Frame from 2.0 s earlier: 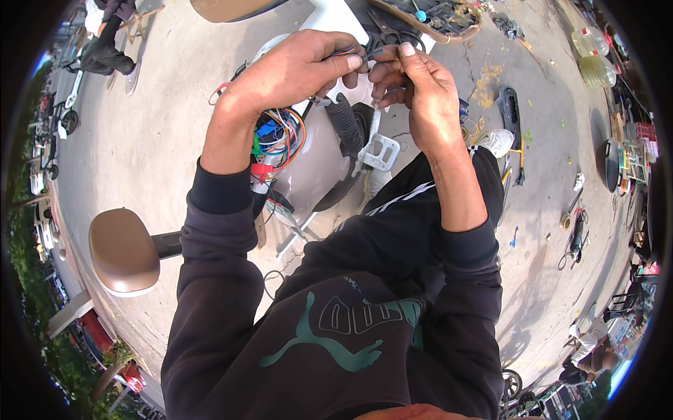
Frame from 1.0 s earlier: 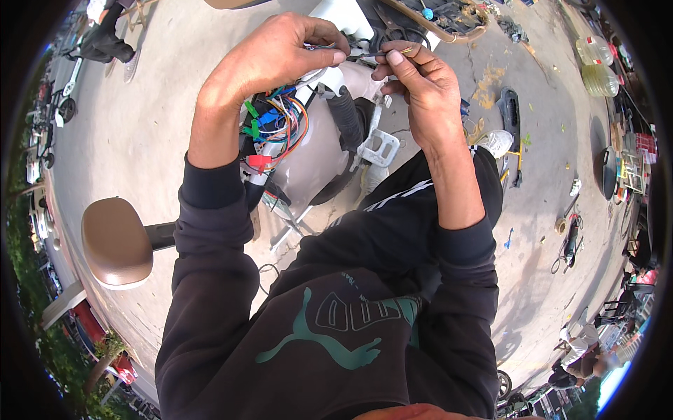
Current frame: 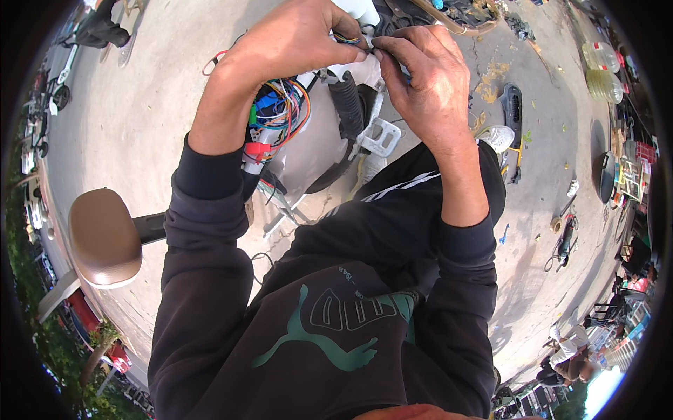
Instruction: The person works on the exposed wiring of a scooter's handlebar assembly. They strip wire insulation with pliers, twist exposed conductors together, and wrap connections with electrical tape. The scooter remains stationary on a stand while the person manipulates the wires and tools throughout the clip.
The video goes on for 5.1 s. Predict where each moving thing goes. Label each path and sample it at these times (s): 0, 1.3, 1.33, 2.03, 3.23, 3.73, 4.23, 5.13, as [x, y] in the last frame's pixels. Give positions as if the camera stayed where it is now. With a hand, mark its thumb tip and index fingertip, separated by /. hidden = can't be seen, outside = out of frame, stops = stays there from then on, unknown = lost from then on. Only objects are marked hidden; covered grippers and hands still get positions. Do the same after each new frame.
large black-handled metal scissors: [397, 15] [397, 15] [397, 15] [397, 15] [452, 59] [408, 97] [407, 93] [417, 88]
thin cable with multicolored wire ends: [364, 44] [368, 64] [368, 64] [374, 62] [361, 58] [360, 58] [366, 52] [375, 54]
left hand: [359, 51]/[357, 45] [359, 65]/[359, 59] [360, 65]/[360, 58] [365, 59]/[362, 52] [353, 63]/[357, 56] [361, 77]/[373, 52] [365, 68]/[389, 40] [372, 61]/[392, 36]
right hand: [387, 53]/[383, 41] [383, 77]/[390, 70] [383, 77]/[391, 70] [446, 63]/[433, 49] [433, 65]/[429, 56] [410, 114]/[417, 92] [407, 106]/[412, 83] [405, 97]/[418, 82]

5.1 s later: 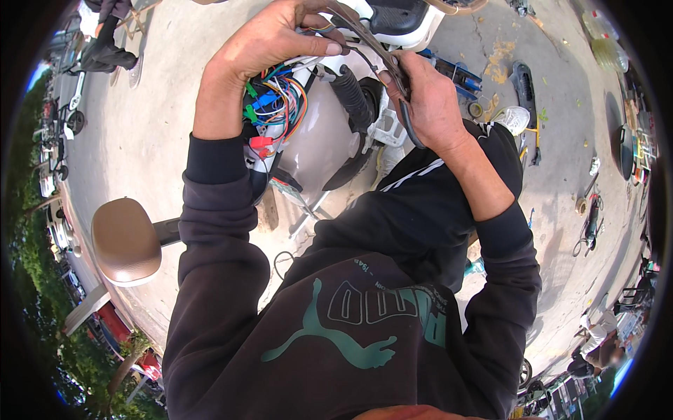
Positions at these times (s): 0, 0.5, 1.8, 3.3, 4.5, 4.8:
large black-handled metal scissors: [391, 67] [386, 40] [364, 52] [385, 14] stops
thin cable with multicolored wire ends: [341, 42] [344, 48] [334, 45] [329, 28] [344, 73] [338, 67]
left hand: [338, 48]/[356, 22] [335, 57]/[341, 48] [333, 61]/[339, 47] [322, 30]/[320, 26] [332, 76]/[337, 68] [327, 71]/[328, 64]
right hand: [381, 78]/[393, 61] [363, 50]/[352, 32] [344, 63]/[358, 33] outside/[351, 14] [366, 87]/[382, 115] [369, 65]/[375, 94]

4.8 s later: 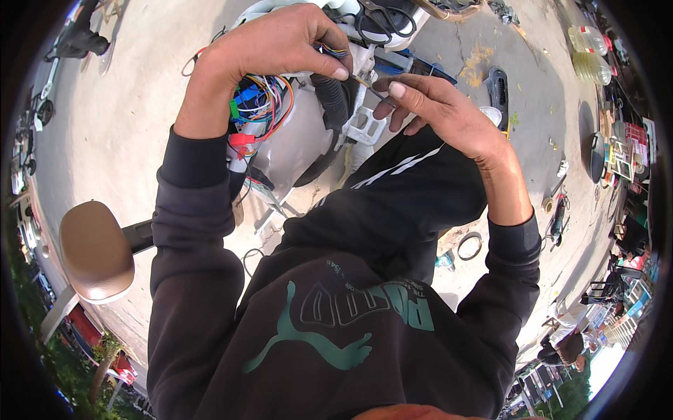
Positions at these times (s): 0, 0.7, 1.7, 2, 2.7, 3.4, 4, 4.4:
large black-handled metal scissors: [376, 15] [376, 15] [376, 15] [376, 15] [376, 15] [374, 5] [428, 25] [420, 22]
thin cable with multicolored wire ends: [350, 73] [352, 91] [378, 104] [382, 109] [408, 43] outside outside [453, 14]
left hand: [336, 75]/[336, 67] [339, 89]/[341, 77] [360, 96]/[365, 84] [364, 107]/[372, 96] [406, 45]/[393, 42] outside outside [457, 22]/[442, 26]
right hand: [391, 79]/[386, 108] [374, 112]/[392, 142] [428, 139]/[422, 137] [402, 134]/[410, 150] [531, 216]/[535, 223] [378, 14]/outside [456, 8]/outside [466, 24]/[473, 4]

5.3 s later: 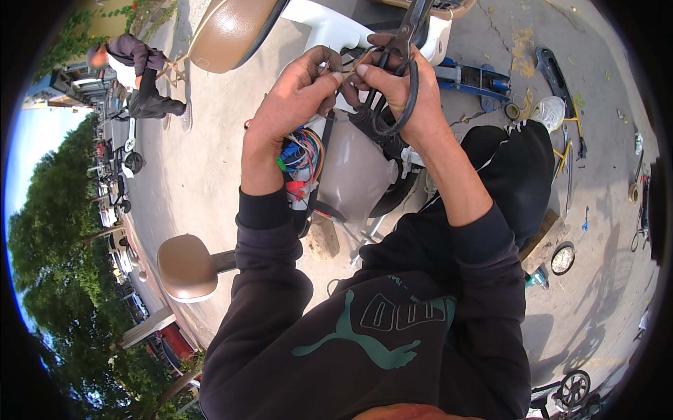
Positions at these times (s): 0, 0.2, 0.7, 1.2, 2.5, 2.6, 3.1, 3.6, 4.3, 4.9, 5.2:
large black-handled metal scissors: [400, 55] [401, 53] [396, 54] [385, 58] [389, 64] [384, 64] [324, 97] [323, 85] [295, 104] [297, 112] [301, 130]
thin cable with multicolored wire ends: [342, 69] [349, 65] [346, 62] [334, 62] [337, 58] [333, 59] [281, 58] [289, 53] [270, 74] [279, 72] [277, 79]
left hand: [341, 75]/[345, 71] [346, 75]/[347, 70] [347, 72]/[348, 70] [338, 68]/[341, 68] [345, 69]/[343, 67] [343, 70]/[340, 67] [291, 63]/[300, 72] [300, 57]/[309, 64] [284, 80]/[292, 78] [290, 78]/[295, 81] [291, 86]/[297, 84]
right hand: [360, 68]/[368, 42] [361, 67]/[368, 41] [357, 66]/[366, 39] [355, 66]/[362, 38] [354, 68]/[365, 38] [350, 66]/[363, 37] [344, 94]/[364, 66] [334, 97]/[350, 70] [326, 106]/[338, 81] [315, 113]/[332, 103] [315, 126]/[324, 125]

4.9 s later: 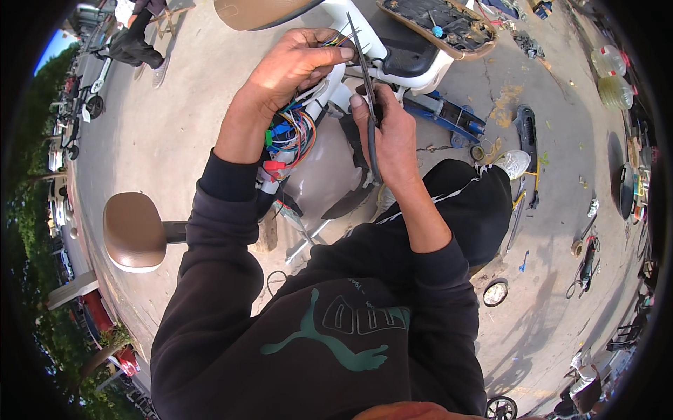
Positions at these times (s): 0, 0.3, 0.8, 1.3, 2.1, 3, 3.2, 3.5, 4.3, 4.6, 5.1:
large black-handled metal scissors: [369, 90] [375, 105] [380, 96] [375, 100] [379, 91] [374, 98] [383, 98] [417, 88] [393, 85] [391, 90] [387, 90]
left hand: [351, 53]/[348, 58] [356, 62]/[354, 62] [350, 60]/[349, 66] [347, 59]/[347, 66] [348, 58]/[346, 63] [350, 59]/[351, 60] [358, 49]/[360, 51] [362, 48]/[361, 45] [363, 44]/[362, 48] [365, 53]/[365, 53] [360, 54]/[367, 47]
right hand: [352, 99]/[366, 95] [356, 113]/[355, 115] [372, 108]/[390, 92] [360, 112]/[377, 103] [375, 105]/[394, 90] [356, 109]/[354, 120] [363, 105]/[361, 114] [396, 89]/[402, 86] [386, 104]/[407, 85] [382, 109]/[401, 90] [376, 102]/[396, 90]

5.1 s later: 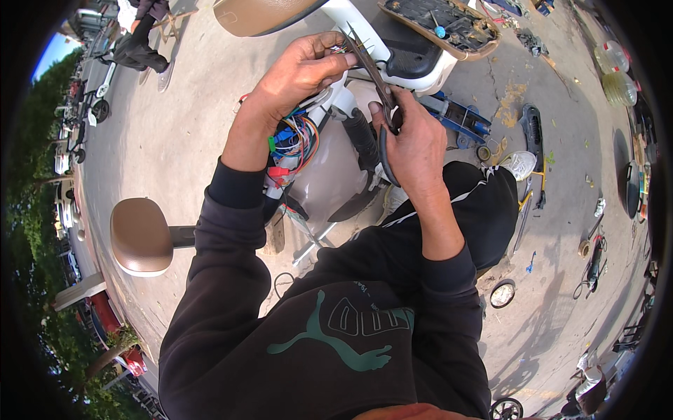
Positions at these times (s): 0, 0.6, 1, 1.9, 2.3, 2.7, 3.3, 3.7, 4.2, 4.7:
large black-handled metal scissors: [384, 92] [383, 93] [382, 93] [366, 102] [372, 98] [400, 102] [387, 95] [386, 94] [380, 97] [377, 96]
thin cable with multicolored wire ends: [342, 47] [337, 47] [335, 50] [327, 49] [334, 46] [338, 47] [340, 52] [341, 50] [333, 52] [332, 50]
left hand: [357, 60]/[364, 53] [355, 58]/[353, 61] [352, 60]/[345, 67] [341, 61]/[344, 63] [349, 56]/[349, 58] [351, 57]/[350, 59] [355, 66]/[358, 63] [356, 62]/[356, 60] [345, 64]/[346, 68] [342, 61]/[345, 64]
right hand: [374, 105]/[393, 92] [375, 111]/[392, 95] [377, 108]/[393, 93] [350, 115]/[356, 123] [355, 112]/[356, 120] [386, 108]/[403, 94] [384, 110]/[399, 92] [379, 115]/[396, 94] [374, 116]/[391, 94] [372, 111]/[387, 95]

